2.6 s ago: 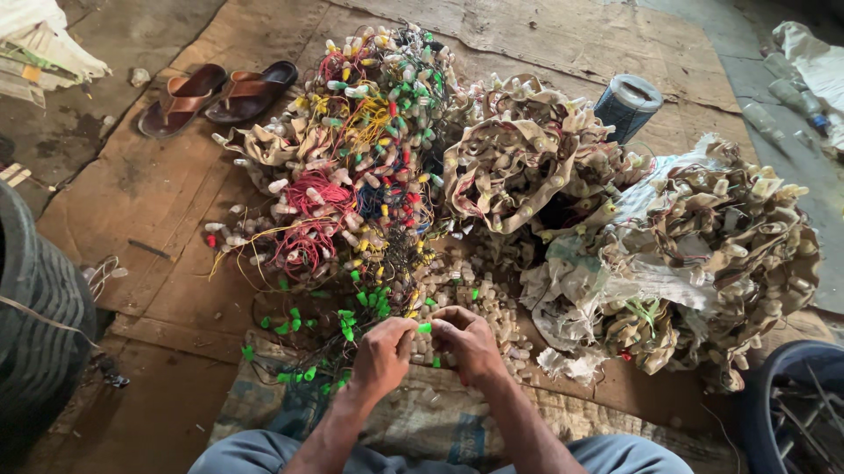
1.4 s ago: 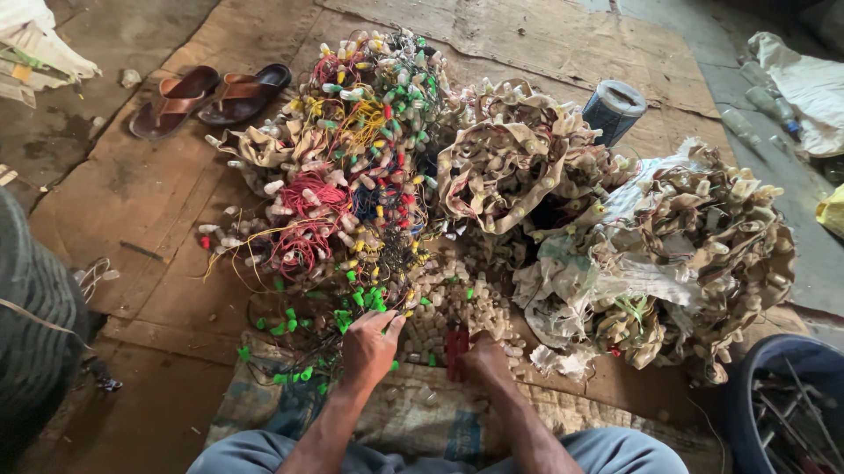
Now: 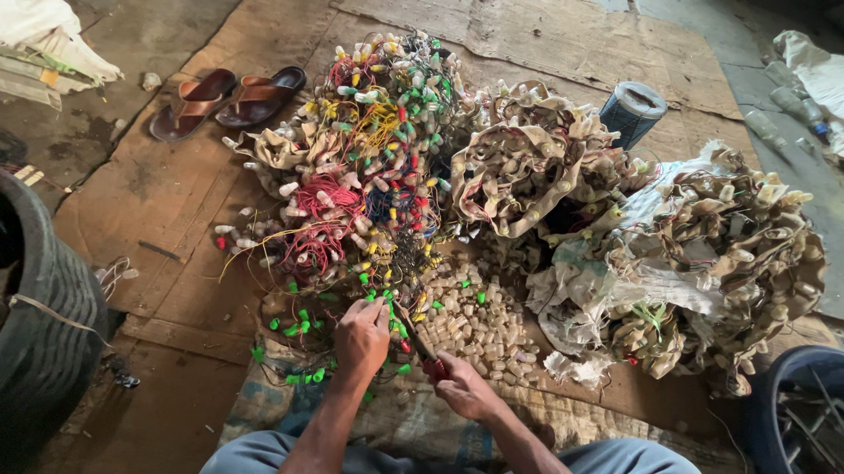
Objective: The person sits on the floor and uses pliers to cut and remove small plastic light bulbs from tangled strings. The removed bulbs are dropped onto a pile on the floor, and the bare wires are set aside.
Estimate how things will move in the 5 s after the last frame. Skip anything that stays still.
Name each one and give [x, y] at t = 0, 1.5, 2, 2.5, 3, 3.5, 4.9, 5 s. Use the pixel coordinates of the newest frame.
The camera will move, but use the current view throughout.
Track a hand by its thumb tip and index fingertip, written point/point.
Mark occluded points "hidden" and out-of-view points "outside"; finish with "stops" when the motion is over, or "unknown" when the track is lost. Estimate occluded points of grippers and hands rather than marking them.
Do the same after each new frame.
red-handled pliers: [421, 346] [418, 348] [439, 340] [459, 339] [452, 359] hidden hidden [477, 374]
wire string with green sockets: [330, 336] [329, 334] [329, 336] [352, 340] [358, 337] [362, 315] [411, 411] [397, 398]
left hand: [386, 306]/[383, 297] [392, 315]/[392, 303] [379, 303]/[377, 297] [360, 333]/[339, 319] [326, 328]/[333, 309] [328, 327]/[340, 314] [400, 392]/[375, 372] [368, 357]/[356, 360]
right hand: [441, 386]/[430, 376] [416, 370]/[424, 374] [428, 348]/[436, 377] [456, 348]/[458, 363] [458, 362]/[468, 349] [456, 352]/[428, 333] [427, 364]/[402, 375] [426, 355]/[399, 369]

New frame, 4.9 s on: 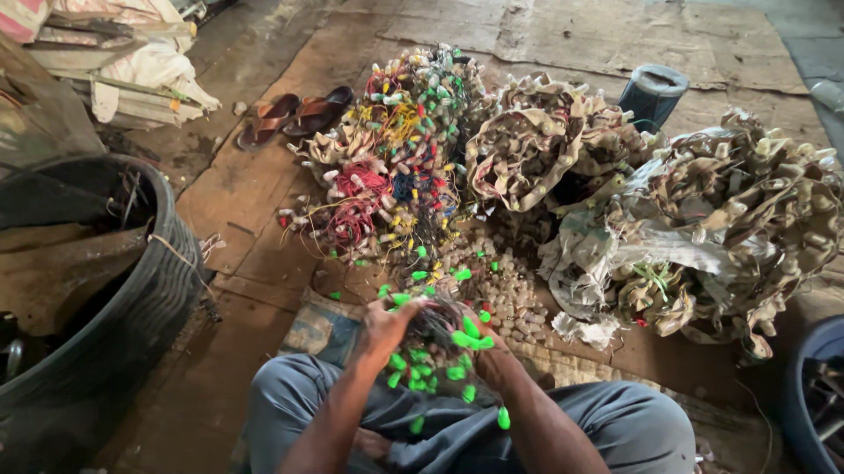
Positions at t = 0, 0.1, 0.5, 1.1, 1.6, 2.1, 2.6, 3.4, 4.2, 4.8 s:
wire string with green sockets: [435, 336] [426, 327] [354, 297] outside outside outside outside outside hidden hidden
left hand: [417, 305]/[405, 301] [397, 286]/[393, 296] [317, 296]/[336, 296] outside outside outside outside outside outside [417, 206]/[407, 204]
right hand: [444, 295]/[427, 306] [443, 287]/[424, 301] [458, 279]/[438, 290] [449, 278]/[443, 288] [446, 284]/[437, 295] [432, 292]/[426, 302] [432, 300]/[428, 307] [457, 286]/[454, 288] [459, 276]/[457, 275] [493, 322]/[484, 303]

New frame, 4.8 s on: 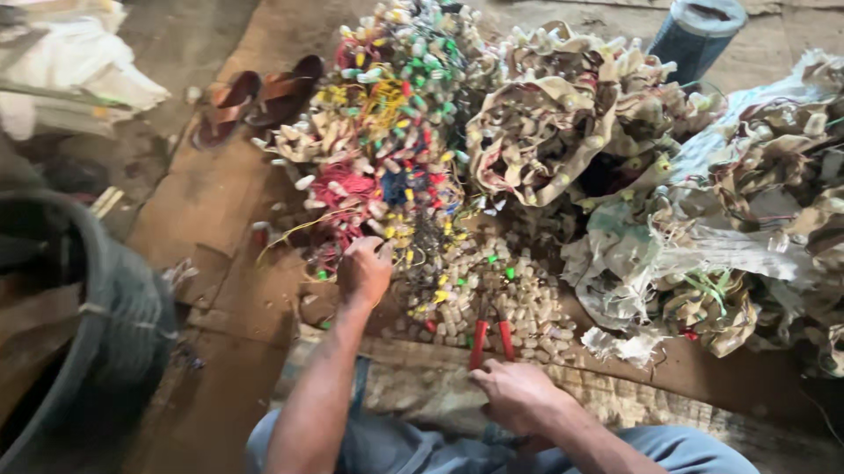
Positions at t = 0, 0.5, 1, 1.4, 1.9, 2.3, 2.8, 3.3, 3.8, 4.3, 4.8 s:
red-handled pliers: [492, 325] [492, 325] [492, 325] [492, 325] [492, 325] [492, 325] [492, 325] [487, 351] [486, 308] [486, 328] [475, 335]
dark string of yellow-socket bulbs: [425, 257] [426, 238] [371, 278] [405, 311] [444, 351] [429, 370] [437, 368] [418, 362] [421, 379] [413, 379] [437, 351]
left hand: [393, 245]/[381, 241] [397, 209]/[398, 207] [363, 279]/[367, 276] [433, 382]/[432, 377] [478, 461]/[465, 441] [427, 268]/[425, 265] [430, 274]/[421, 266] [402, 275]/[405, 269] [411, 310]/[413, 302] [410, 304]/[411, 294] [429, 218]/[421, 214]
right hand: [489, 411]/[478, 381] [485, 396]/[478, 370] [478, 385]/[480, 370] [483, 327]/[468, 315] [456, 363]/[467, 322] [432, 392]/[432, 350] [457, 371]/[453, 357] [491, 358]/[493, 356] [490, 339]/[486, 342] [492, 349]/[502, 361] [491, 358]/[495, 358]

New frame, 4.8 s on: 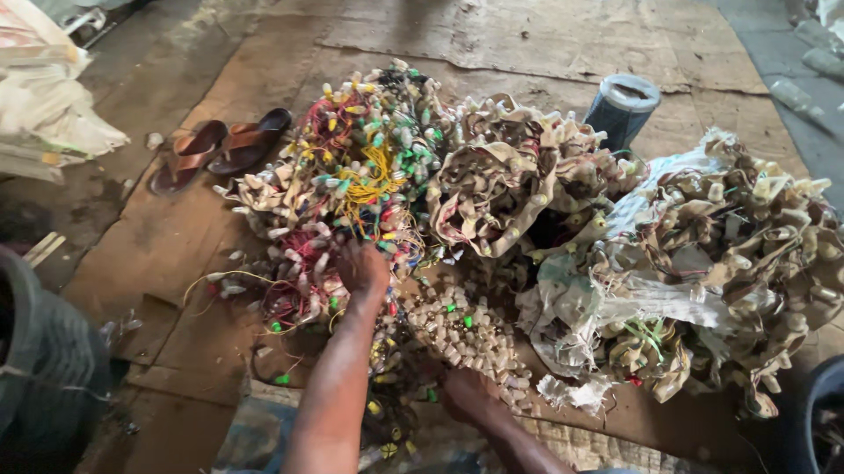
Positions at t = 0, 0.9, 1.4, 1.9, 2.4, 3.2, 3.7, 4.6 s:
red-handled pliers: [430, 367] [450, 376] stops
dark string of yellow-socket bulbs: [393, 388] [360, 411] [375, 422] [384, 429] [557, 350] [580, 382] [614, 375] [593, 339]
red wire string of bulbs: [303, 267] [303, 267] [303, 267] [294, 237] [267, 242] [274, 267] [274, 267] [265, 351]
loose yellow wire: [218, 280] [218, 280] [249, 282] [285, 284] [324, 286] [429, 335] [394, 359] [299, 423]
left hand: [378, 253]/[370, 250] outside/[371, 469] [334, 415]/[339, 400] [300, 205]/[298, 208] [257, 222]/[221, 214] [409, 329]/[416, 326] [368, 379]/[330, 337] [189, 463]/[171, 463]
right hand: [446, 390]/[450, 389] [422, 378]/[435, 361] [375, 401]/[368, 365] [371, 394]/[376, 381] [593, 333]/[594, 324] [622, 353]/[617, 339] [711, 390]/[714, 356] [719, 317]/[708, 304]

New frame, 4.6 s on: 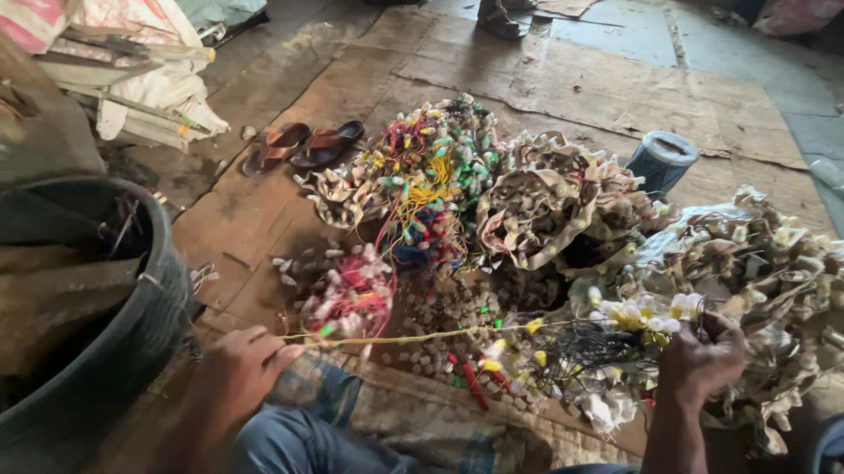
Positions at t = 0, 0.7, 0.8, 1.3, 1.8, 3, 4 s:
dark string of yellow-socket bulbs: [613, 338] [541, 359] [543, 360] [538, 360] [543, 355] [513, 368] [520, 361]
loose yellow wire: [382, 340] [355, 262] [334, 269] [272, 258] [295, 312] [373, 323] [397, 397]
left hand: [293, 358]/[279, 357] [235, 182]/[244, 203] [187, 193]/[193, 218] [151, 227]/[156, 227] [277, 281]/[278, 273] [328, 328]/[336, 330] [397, 401]/[401, 399]
right hand: [725, 327]/[717, 317] [571, 329]/[567, 316] [578, 328]/[578, 319] [564, 312]/[568, 288] [473, 322]/[463, 325] [503, 311]/[498, 304] [404, 384]/[398, 394]

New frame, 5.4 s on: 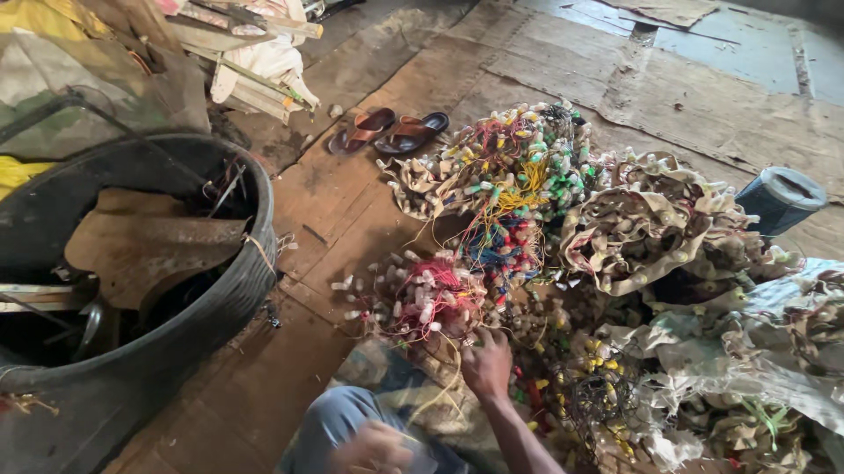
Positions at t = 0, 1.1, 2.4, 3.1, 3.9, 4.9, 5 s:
dark string of yellow-socket bulbs: [587, 382] [587, 382] [587, 382] [587, 382] [587, 382] [568, 369] [568, 371]
red wire string of bulbs: [425, 298] [425, 298] [456, 270] stops
loose yellow wire: [442, 382] hidden [402, 395] [401, 322] [353, 287] stops
left hand: [407, 412]/[409, 410] [377, 306]/[378, 314] [413, 352]/[425, 370] [387, 326]/[390, 325] [445, 209]/[447, 204] [508, 395]/[512, 394] [520, 405]/[524, 403]
right hand: [464, 344]/[475, 329] [458, 457]/[449, 452] [405, 426]/[403, 416] [458, 397]/[453, 355] [462, 450]/[453, 401] [567, 391]/[587, 363] [589, 377]/[601, 361]

